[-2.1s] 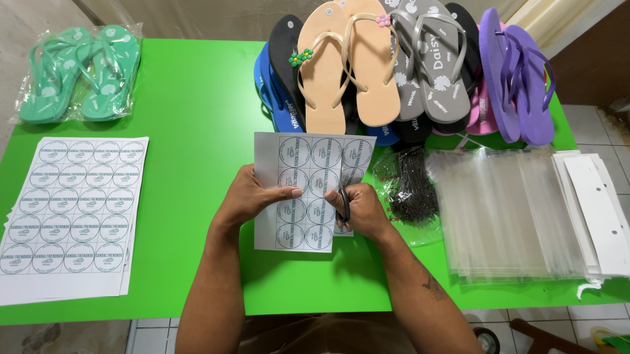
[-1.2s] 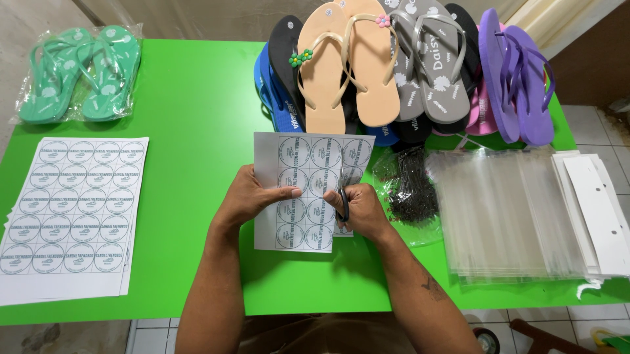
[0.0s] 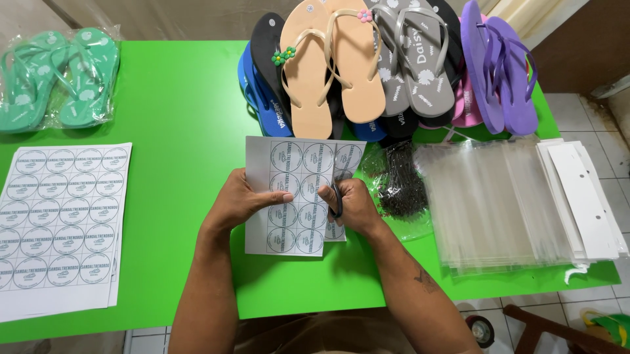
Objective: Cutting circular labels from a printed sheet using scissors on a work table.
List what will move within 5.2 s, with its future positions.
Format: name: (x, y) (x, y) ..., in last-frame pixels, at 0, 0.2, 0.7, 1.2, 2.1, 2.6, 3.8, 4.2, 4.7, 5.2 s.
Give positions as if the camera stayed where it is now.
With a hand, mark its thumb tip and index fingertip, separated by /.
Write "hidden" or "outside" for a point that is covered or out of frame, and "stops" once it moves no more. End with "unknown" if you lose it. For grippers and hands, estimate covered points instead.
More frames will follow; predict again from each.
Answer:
black-handled scissors: (336, 190) (336, 190) (335, 189) (341, 187) (337, 184) (339, 181) (341, 178) (349, 173) (351, 172) (355, 170)
partial sheet of printed labels: (287, 197) (288, 197) (289, 197) (291, 200) (289, 200) (210, 161) (223, 159) stops
strip of four printed labels: (344, 175) (344, 175) (345, 175) (350, 173) (328, 203) stops
left hand: (300, 200)/(289, 192) (300, 200)/(290, 192) (301, 200)/(292, 193) (301, 205)/(290, 197) (300, 201)/(290, 192) (213, 151)/(190, 151) (110, 161)/(104, 165) (109, 156)/(99, 164) (95, 162)/(101, 164) (94, 166)/(102, 162)
right hand: (316, 186)/(332, 215) (316, 185)/(333, 216) (315, 186)/(333, 214) (319, 181)/(335, 210) (319, 179)/(333, 207) (321, 177)/(323, 199) (328, 179)/(323, 194) (337, 175)/(324, 187) (339, 174)/(325, 184) (345, 171)/(330, 177)

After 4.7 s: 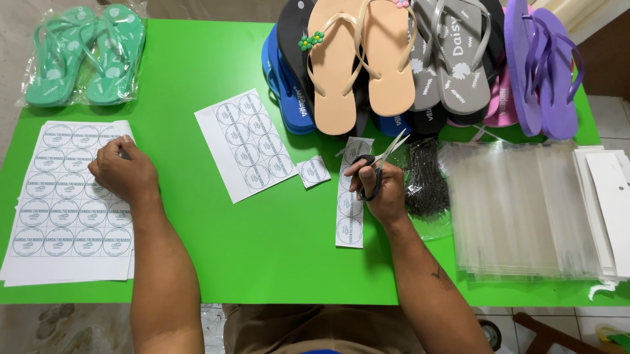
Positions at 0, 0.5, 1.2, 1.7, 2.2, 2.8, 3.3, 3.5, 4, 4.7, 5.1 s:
black-handled scissors: (375, 168) (380, 166) (411, 159) (403, 158) (405, 160) (389, 159) (394, 162) stops
strip of four printed labels: (349, 197) (349, 197) (349, 197) (349, 197) (354, 175) (320, 137) (313, 149) (310, 148) (317, 153) (304, 162) (303, 162)
left hand: (122, 140)/(128, 142) (121, 144)/(128, 140) (234, 140)/(241, 134) (349, 168)/(334, 153) (335, 147)/(334, 146) (272, 131)/(275, 136) (317, 145)/(318, 161) (314, 142)/(318, 163) (348, 158)/(340, 172) (297, 180)/(291, 122) (354, 167)/(349, 153)
right hand: (364, 170)/(347, 178) (370, 166)/(352, 171) (387, 142)/(398, 138) (380, 146)/(400, 142) (383, 143)/(394, 141) (362, 160)/(381, 144) (363, 159)/(382, 143) (364, 159)/(384, 143) (363, 160)/(383, 144) stops

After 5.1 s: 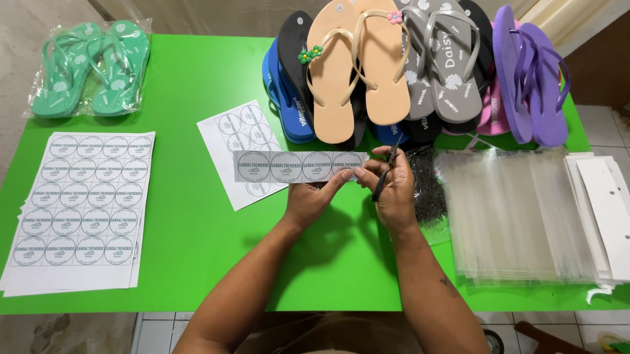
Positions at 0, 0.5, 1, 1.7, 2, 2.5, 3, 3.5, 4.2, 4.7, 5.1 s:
black-handled scissors: (386, 171) (349, 189) stops
strip of four printed labels: (301, 166) (289, 160) (297, 159) stops
left hand: (351, 173)/(345, 160) (326, 157)/(325, 161) (336, 161)/(334, 161) (336, 161)/(333, 159) (335, 161)/(333, 160) (334, 162)/(333, 159) (333, 161)/(332, 158) (332, 160)/(332, 160) (330, 160)/(330, 158) (331, 160)/(330, 159) (336, 163)/(332, 163)
right hand: (357, 170)/(375, 152) (337, 189)/(335, 205) (329, 197)/(334, 214) (331, 195)/(334, 215) stops

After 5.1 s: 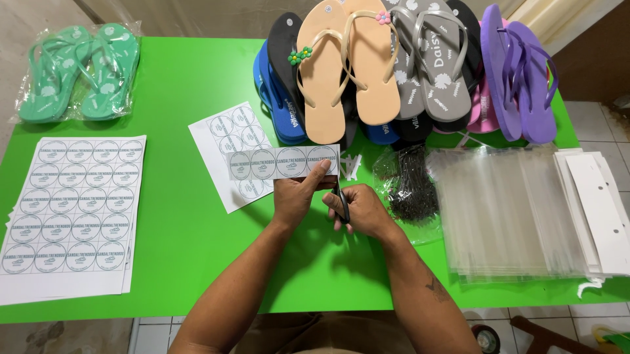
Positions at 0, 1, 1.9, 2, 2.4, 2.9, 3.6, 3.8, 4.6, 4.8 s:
black-handled scissors: (341, 192) (340, 192) (340, 190) (340, 191) (343, 190) (344, 189) (345, 188) (346, 188) (372, 174) (370, 174)
left hand: (327, 163)/(324, 163) (329, 163)/(325, 162) (327, 163)/(325, 161) (329, 164)/(326, 160) (333, 168)/(329, 166) (334, 166)/(330, 162) (335, 169)/(333, 168) (334, 168)/(331, 166) (337, 165)/(327, 158) (340, 168)/(330, 162)
right hand: (320, 193)/(332, 217) (321, 192)/(332, 216) (320, 193)/(332, 216) (320, 192)/(332, 216) (324, 189)/(334, 213) (324, 189)/(334, 213) (325, 189)/(337, 213) (325, 189)/(337, 213) (344, 173)/(360, 157) (343, 175)/(360, 160)

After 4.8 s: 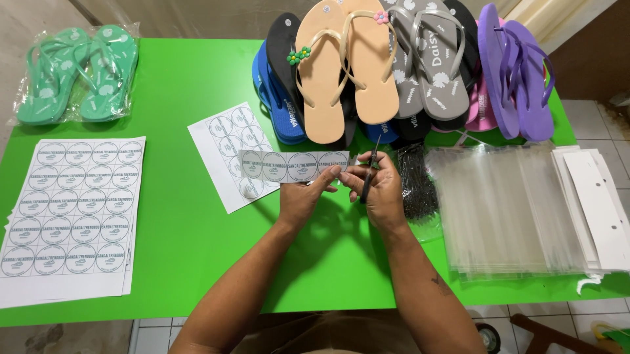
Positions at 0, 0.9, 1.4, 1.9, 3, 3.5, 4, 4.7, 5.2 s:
black-handled scissors: (370, 173) (392, 169) (389, 167) (335, 203) (339, 198) stops
strip of four printed labels: (295, 166) (303, 159) (292, 154) (281, 150) (303, 162) stops
left hand: (340, 168)/(330, 161) (325, 159)/(318, 157) (315, 155)/(315, 156) (306, 149)/(304, 146) (332, 161)/(330, 166) stops
right hand: (343, 174)/(360, 159) (365, 161)/(384, 152) (364, 158)/(370, 155) (323, 202)/(326, 225) (326, 198)/(332, 219) (324, 198)/(332, 219) stops

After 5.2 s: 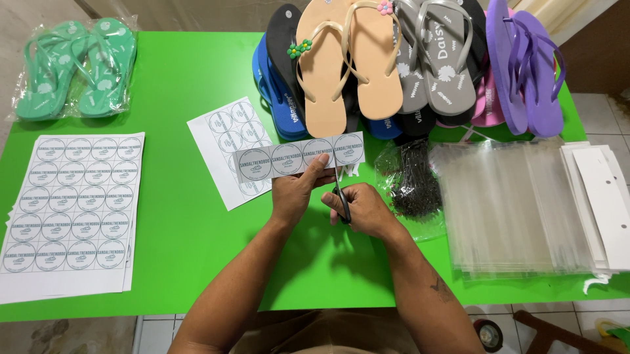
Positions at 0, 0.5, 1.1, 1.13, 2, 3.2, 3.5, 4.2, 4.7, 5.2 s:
left hand: (329, 155)/(329, 159) (329, 155)/(328, 156) (329, 157)/(326, 159) (329, 159)/(327, 161) (328, 162)/(326, 162) (338, 161)/(328, 152) stops

